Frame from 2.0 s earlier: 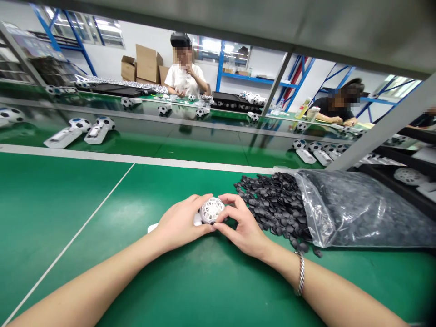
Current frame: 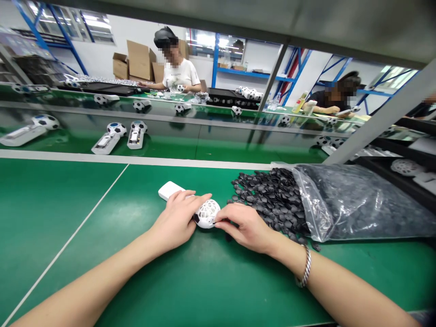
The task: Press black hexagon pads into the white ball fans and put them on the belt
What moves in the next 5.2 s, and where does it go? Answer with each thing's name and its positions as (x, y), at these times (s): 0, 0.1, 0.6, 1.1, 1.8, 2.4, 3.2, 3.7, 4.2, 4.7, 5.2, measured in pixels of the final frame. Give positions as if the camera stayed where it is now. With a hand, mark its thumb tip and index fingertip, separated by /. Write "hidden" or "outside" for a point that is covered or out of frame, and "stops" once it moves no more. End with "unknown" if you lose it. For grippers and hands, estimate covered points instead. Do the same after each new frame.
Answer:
white soccer-ball handheld fan: (192, 204) (192, 204) (193, 205) (192, 204) (193, 204) (197, 204) (205, 201) (205, 201) (205, 201) (204, 199) (202, 199)
small black polygon pad: (215, 223) (213, 224) (216, 218) (208, 225) (209, 222) (205, 224) (193, 220) (194, 221) (195, 221) hidden hidden
small black polygon pad: hidden hidden hidden hidden hidden (230, 201) (205, 223) (206, 224) (207, 223) (189, 215) (179, 209)
left hand: (189, 218)/(211, 197) (197, 223)/(211, 198) (208, 230)/(212, 197) (215, 231)/(210, 197) (213, 229)/(212, 200) (217, 231)/(214, 202) (207, 230)/(216, 199) (204, 230)/(215, 201) (210, 228)/(214, 202) (197, 222)/(201, 197) (188, 217)/(195, 194)
right hand: (218, 225)/(214, 225) (217, 226)/(214, 226) (221, 222)/(214, 219) (214, 224)/(209, 225) (215, 213)/(213, 200) (231, 200)/(227, 200) (211, 225)/(211, 225) (207, 227)/(217, 220) (223, 206)/(225, 201) (240, 196)/(235, 197) (208, 210)/(204, 211)

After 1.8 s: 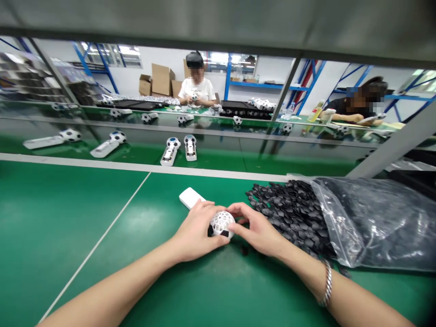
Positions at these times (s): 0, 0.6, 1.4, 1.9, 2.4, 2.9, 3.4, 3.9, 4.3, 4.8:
white soccer-ball handheld fan: (209, 213) (213, 214) (220, 211) (221, 212) (221, 212) (220, 209) (218, 209) (219, 208) (210, 206) (236, 156)
white soccer-ball handheld fan: (109, 144) (109, 144) (109, 144) (109, 144) (109, 144) (109, 144) (109, 144) (109, 144) (109, 144) (200, 148)
small black polygon pad: (224, 233) (220, 235) (209, 230) (210, 231) (211, 231) hidden hidden hidden hidden hidden
small black polygon pad: hidden (245, 213) (222, 234) (222, 235) (223, 234) (205, 224) (195, 218) (198, 217) hidden hidden
small black polygon pad: hidden hidden hidden hidden hidden hidden (218, 219) (210, 220) (204, 207) hidden
left hand: (229, 241)/(228, 211) (233, 243)/(229, 213) (223, 241)/(231, 210) (220, 241)/(231, 212) (226, 240)/(229, 212) (213, 232)/(216, 207) (204, 226)/(210, 203) (210, 224)/(213, 202) (205, 212)/(206, 194) (203, 148)/(199, 151)
right hand: (231, 224)/(229, 211) (247, 212)/(242, 211) (227, 236)/(227, 236) (224, 238)/(233, 231) (238, 217)/(240, 213) (256, 208)/(250, 209) (224, 221)/(220, 222) (211, 219)/(214, 220) (221, 216)/(216, 199) (237, 157)/(234, 161)

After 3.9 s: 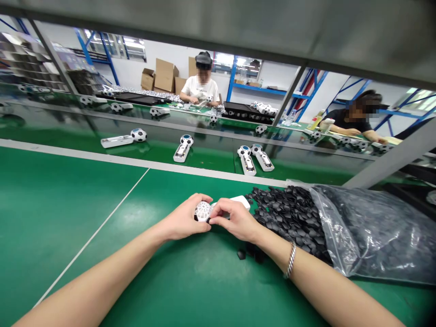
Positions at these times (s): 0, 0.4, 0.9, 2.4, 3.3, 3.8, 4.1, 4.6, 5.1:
white soccer-ball handheld fan: (218, 209) (208, 203) (240, 150) (246, 154) (246, 155) (254, 151) (257, 154) (258, 156) (248, 156)
white soccer-ball handheld fan: (183, 148) (183, 148) (201, 149) (207, 156) (208, 158) (205, 156) (175, 138) (175, 148) (175, 148)
white soccer-ball handheld fan: (124, 139) (124, 139) (124, 139) (124, 139) (124, 139) (124, 139) (124, 139) (236, 133) (174, 144)
small black polygon pad: (208, 221) (204, 207) hidden hidden hidden hidden hidden hidden hidden
left hand: (209, 225)/(212, 202) (205, 213)/(206, 194) (205, 147)/(199, 149) (208, 163)/(209, 156) (210, 164)/(212, 158) (209, 158)/(209, 155) (187, 143)/(183, 142) (213, 157)/(208, 145) (195, 171)/(194, 170)
right hand: (210, 220)/(213, 221) (220, 217)/(216, 200) (239, 158)/(235, 162) (246, 166)/(242, 163) (247, 166)/(242, 163) (248, 160)/(246, 161) (252, 160)/(259, 157) (256, 162)/(259, 160) (249, 167)/(254, 160)

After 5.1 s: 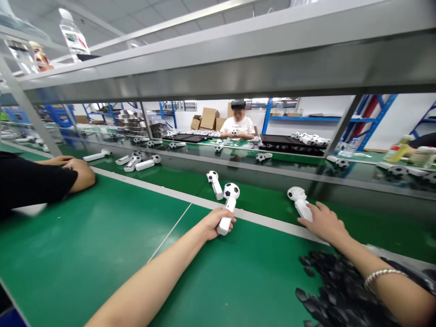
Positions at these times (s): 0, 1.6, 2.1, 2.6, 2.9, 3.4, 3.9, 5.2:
white soccer-ball handheld fan: (300, 203) (382, 216) stops
white soccer-ball handheld fan: (215, 184) (215, 184) (215, 184) (266, 190) (291, 192) outside stops
white soccer-ball handheld fan: (228, 208) (243, 214) (242, 215) (247, 187) (252, 188) (417, 234) stops
white soccer-ball handheld fan: (133, 162) (133, 162) (133, 162) (133, 162) (133, 162) (133, 162) (176, 170) (264, 283)
white soccer-ball handheld fan: (148, 163) (148, 163) (148, 163) (148, 163) (148, 163) (148, 163) (148, 163) (228, 234)
left hand: (236, 214)/(234, 212) (236, 231)/(240, 211) (237, 229)/(241, 212) (245, 196)/(245, 192) (252, 190)/(253, 191) (230, 187)/(222, 178) (193, 179)/(183, 177) (234, 245)/(230, 237)

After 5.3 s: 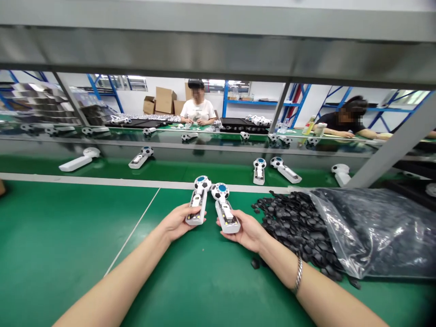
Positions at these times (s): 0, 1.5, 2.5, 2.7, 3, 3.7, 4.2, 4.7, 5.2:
white soccer-ball handheld fan: (225, 208) (225, 204) (225, 203) (226, 202) (235, 177) (246, 164) (281, 161) stops
white soccer-ball handheld fan: (198, 200) (204, 199) (202, 198) (200, 194) (185, 172) (189, 157) stops
white soccer-ball handheld fan: (141, 157) (141, 157) (141, 157) (141, 157) (141, 157) (203, 158) (226, 167) (246, 182) (244, 169)
white soccer-ball handheld fan: (80, 159) (80, 159) (80, 159) (80, 159) (80, 159) (80, 159) (80, 159) (80, 159) (172, 163)
left hand: (203, 209)/(202, 205) (203, 212)/(202, 204) (204, 213)/(202, 204) (201, 210)/(201, 201) (187, 181)/(188, 180) (203, 164)/(194, 155) (221, 184)/(214, 167) (212, 192)/(205, 174) (179, 170)/(168, 165)
right hand: (229, 211)/(224, 211) (226, 217)/(221, 212) (229, 214)/(223, 211) (229, 212)/(224, 210) (242, 182)/(235, 186) (247, 168)/(249, 170) (230, 174)/(229, 174) (248, 188)/(244, 187) (246, 173)/(243, 172)

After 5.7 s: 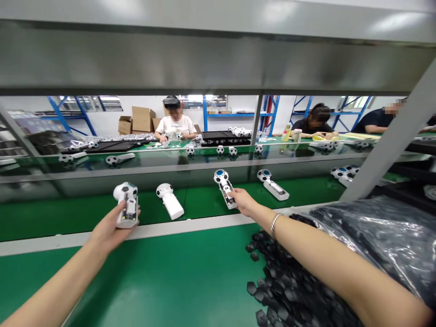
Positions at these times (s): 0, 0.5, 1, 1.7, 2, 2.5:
white soccer-ball handheld fan: (170, 201) (170, 201) (170, 201) (205, 195) (224, 192) (224, 192)
white soccer-ball handheld fan: (225, 188) (237, 188) (247, 188) (268, 186) stops
white soccer-ball handheld fan: (127, 204) (139, 263) (111, 278) (120, 278) (137, 290) outside
left hand: (129, 206)/(134, 204) (152, 257)/(159, 246) (146, 247)/(155, 248) (158, 280)/(164, 248) (164, 282)/(171, 251) (189, 314)/(187, 264)

